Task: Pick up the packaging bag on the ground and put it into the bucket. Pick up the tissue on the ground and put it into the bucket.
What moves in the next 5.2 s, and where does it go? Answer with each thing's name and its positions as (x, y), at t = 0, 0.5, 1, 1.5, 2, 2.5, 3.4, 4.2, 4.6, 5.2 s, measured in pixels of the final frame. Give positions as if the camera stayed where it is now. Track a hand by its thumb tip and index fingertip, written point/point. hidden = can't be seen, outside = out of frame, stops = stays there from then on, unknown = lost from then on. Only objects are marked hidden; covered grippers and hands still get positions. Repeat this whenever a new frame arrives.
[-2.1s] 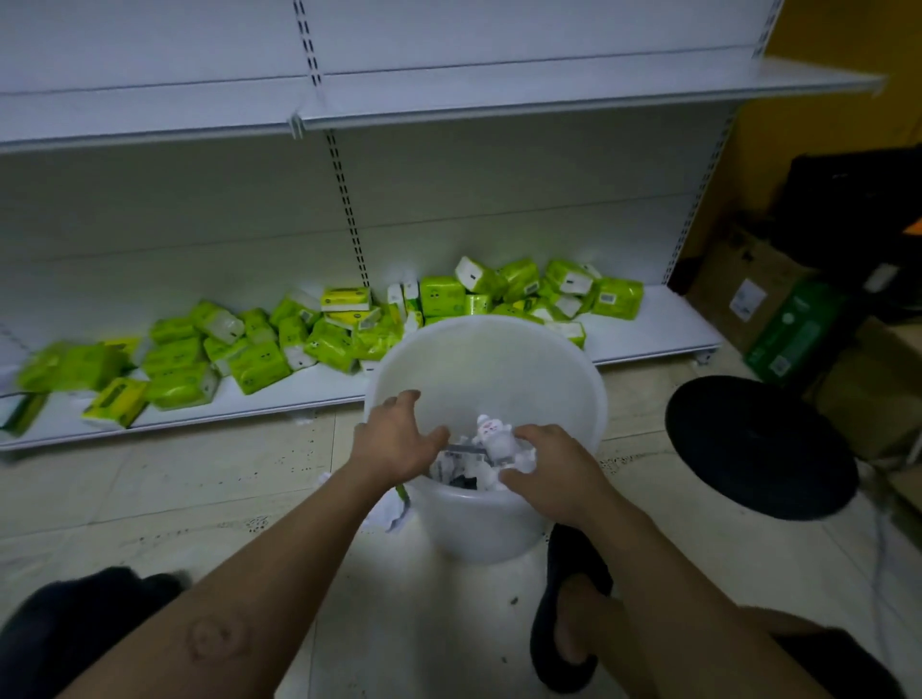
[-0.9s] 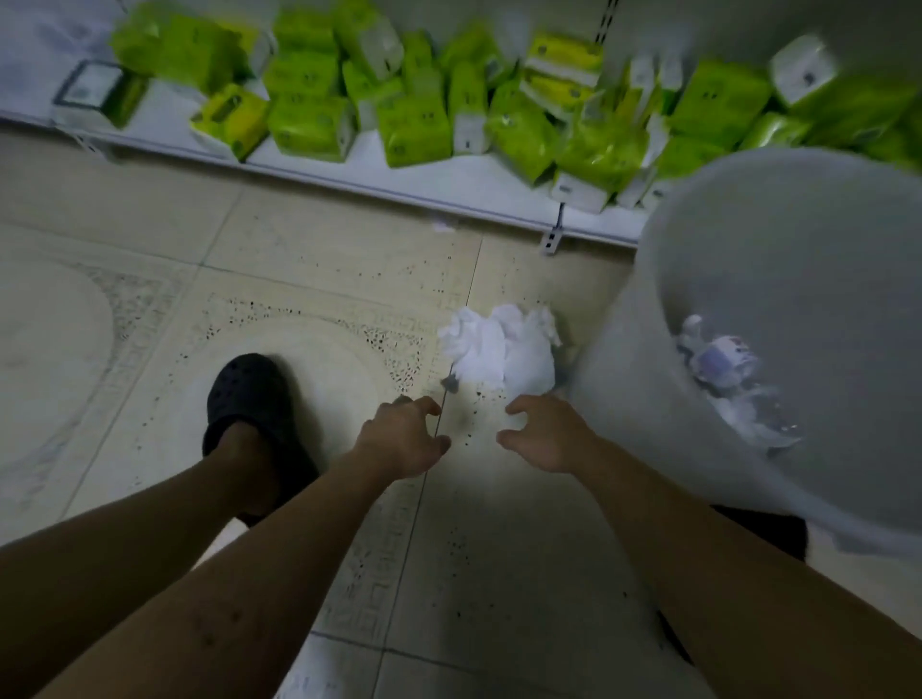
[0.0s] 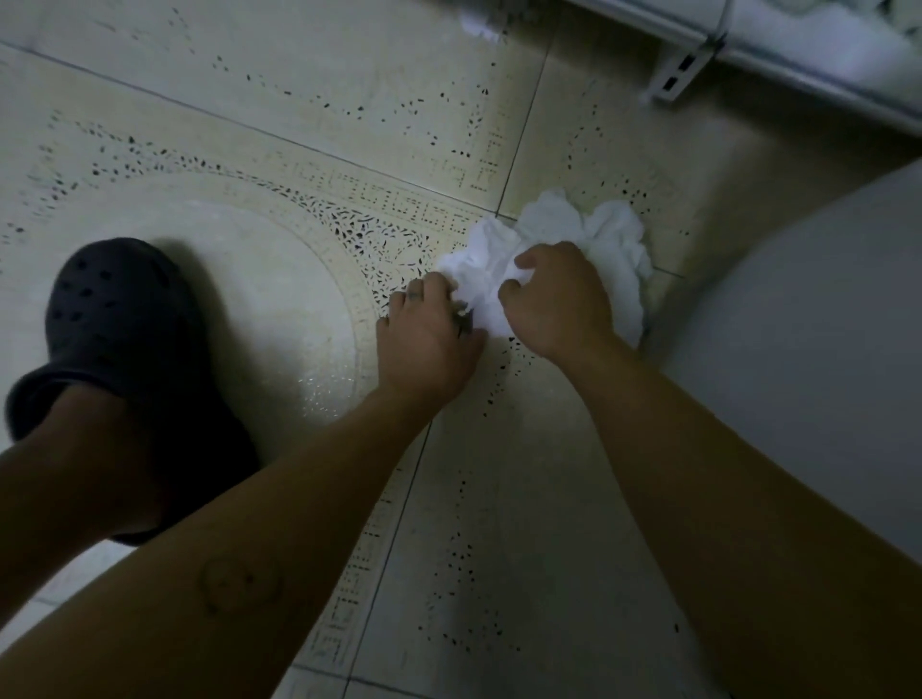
small grey packaging bag: (464, 323) (464, 330) (454, 371) hidden hidden hidden hidden hidden hidden hidden
large white tissue: (555, 252) (537, 264) (545, 289) (592, 315) (569, 337) stops
left hand: (479, 325)/(443, 296) (472, 329)/(460, 329) (462, 368)/(442, 365) unknown
right hand: (513, 272)/(520, 261) (553, 281)/(555, 294) (595, 397)/(582, 431) unknown

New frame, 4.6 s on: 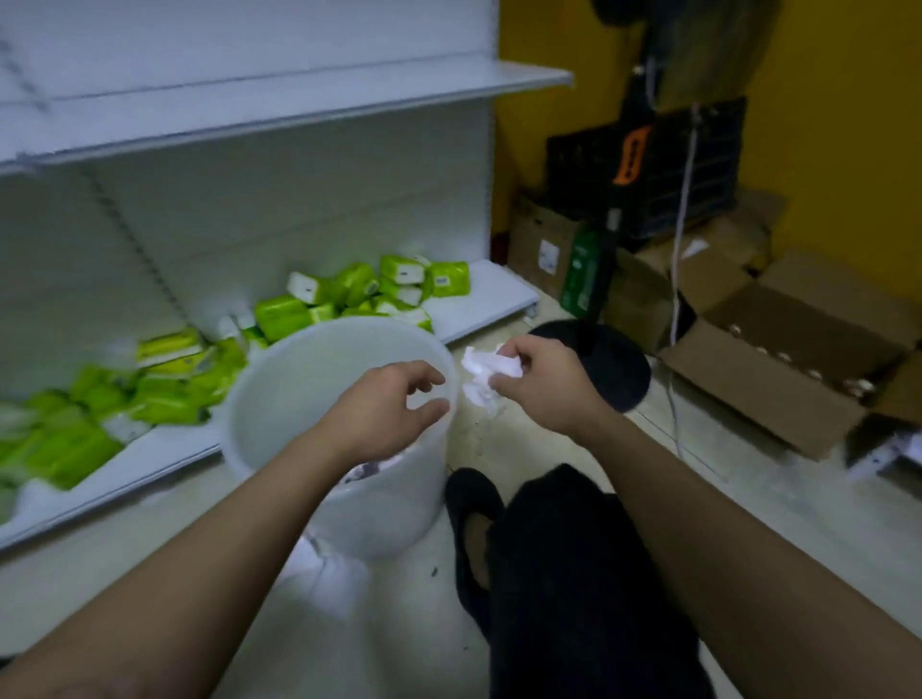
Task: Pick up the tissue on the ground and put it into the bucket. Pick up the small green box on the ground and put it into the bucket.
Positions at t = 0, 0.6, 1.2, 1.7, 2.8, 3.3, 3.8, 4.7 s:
large white tissue: (293, 561) (293, 561) (293, 561) (293, 561) (293, 561) (293, 561) (293, 561) (321, 601)
small crumpled white tissue: (487, 370) (299, 574) (360, 603) (325, 611) hidden hidden hidden hidden
white tissue piece: (390, 595) (390, 595) (335, 626) (301, 646) hidden hidden hidden hidden
left hand: (446, 403)/(444, 383) (250, 587)/(241, 576) (348, 614)/(348, 582) (286, 649)/(285, 644) (376, 430)/(360, 406) (337, 438)/(316, 412) (199, 552)/(185, 541) (254, 605)/(254, 599)
right hand: (492, 381)/(501, 377) (302, 577)/(306, 564) (359, 602)/(366, 597) (332, 601)/(340, 603) (375, 400)/(383, 375) (344, 459)/(354, 417) (222, 558)/(223, 526) (307, 600)/(308, 599)

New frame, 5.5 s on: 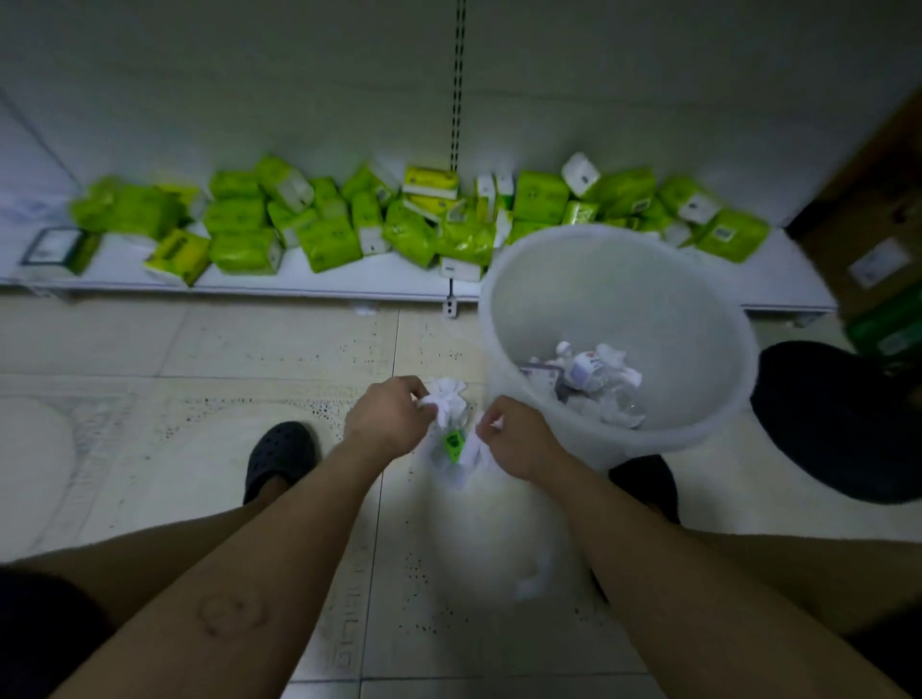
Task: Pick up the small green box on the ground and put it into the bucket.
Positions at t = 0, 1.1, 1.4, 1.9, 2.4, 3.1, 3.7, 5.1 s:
large white tissue: (473, 450) (615, 404) stops
white tissue scrap: (529, 588) (529, 588) (529, 588) (534, 588) (492, 552) (517, 372) hidden hidden
white tissue scrap: (545, 562) (545, 562) (545, 562) (549, 567) (540, 557) (566, 421) hidden hidden
left hand: (434, 402)/(429, 404) (593, 477)/(584, 452) (536, 547)/(522, 522) (536, 626)/(537, 599) (492, 561)/(488, 533) (531, 389)/(503, 387) (588, 344)/(569, 298) (448, 420)/(444, 427)
right hand: (481, 428)/(484, 430) (602, 466)/(605, 463) (608, 555)/(602, 534) (543, 582)/(544, 559) (531, 560)/(532, 561) (554, 439)/(545, 414) (632, 368)/(638, 306) (450, 469)/(444, 445)

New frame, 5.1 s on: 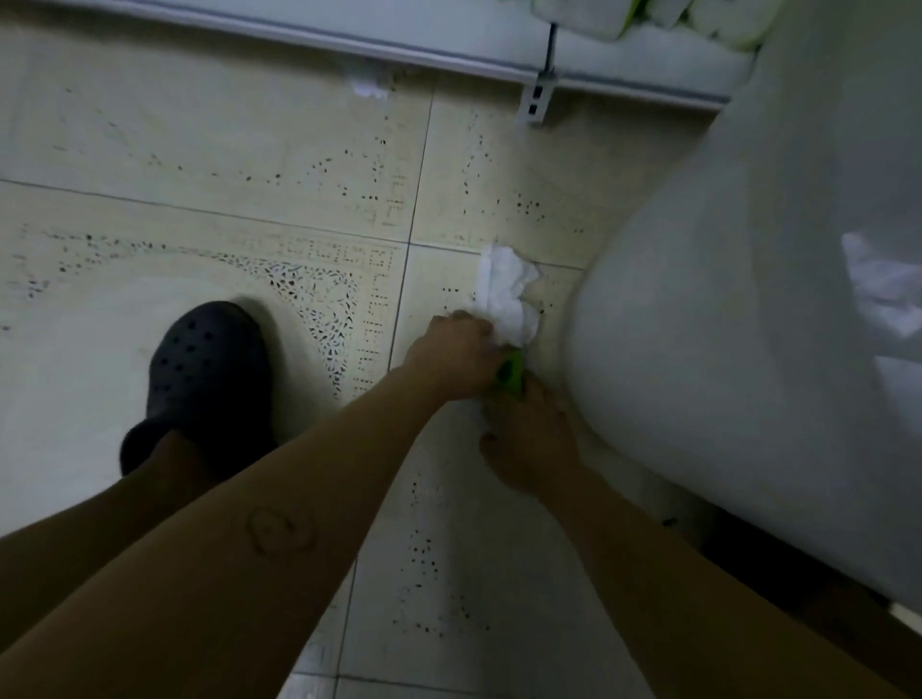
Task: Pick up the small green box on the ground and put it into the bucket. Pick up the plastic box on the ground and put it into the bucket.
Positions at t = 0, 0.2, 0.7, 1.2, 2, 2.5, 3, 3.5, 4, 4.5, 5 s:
crumpled white tissue: (506, 293) (491, 332) (436, 364) (588, 354) (840, 336) hidden hidden hidden hidden hidden hidden
small green box: (510, 370) (520, 405) (545, 527) hidden hidden hidden hidden hidden hidden hidden hidden
clear plastic box: (507, 423) (507, 423) (507, 423) (507, 423) (507, 423) (515, 402) (518, 440) (734, 328) (500, 415) stops
twisted white tissue: hidden hidden hidden (507, 353) (507, 353) (487, 361) (491, 437) hidden outside hidden hidden
left hand: (503, 345)/(491, 348) (462, 376)/(463, 363) (472, 377)/(426, 407) unknown
right hand: (493, 425)/(488, 376) (513, 456)/(506, 415) (581, 624)/(531, 560) unknown

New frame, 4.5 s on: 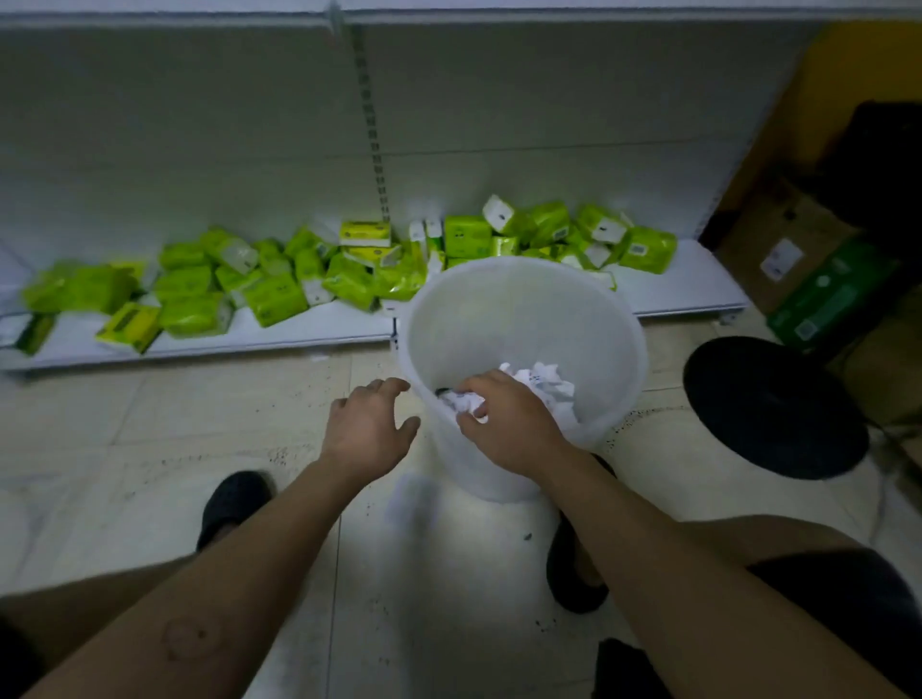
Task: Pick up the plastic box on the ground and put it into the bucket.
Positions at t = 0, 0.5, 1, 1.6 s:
clear plastic box: (412, 502) (412, 502) (412, 502) (391, 499)
left hand: (416, 415)/(404, 382) (365, 508)/(357, 477) (392, 504)/(382, 485) (369, 478)/(366, 482)
right hand: (461, 414)/(456, 393) (424, 533)/(426, 524) (403, 537)/(395, 508) (399, 484)/(387, 493)

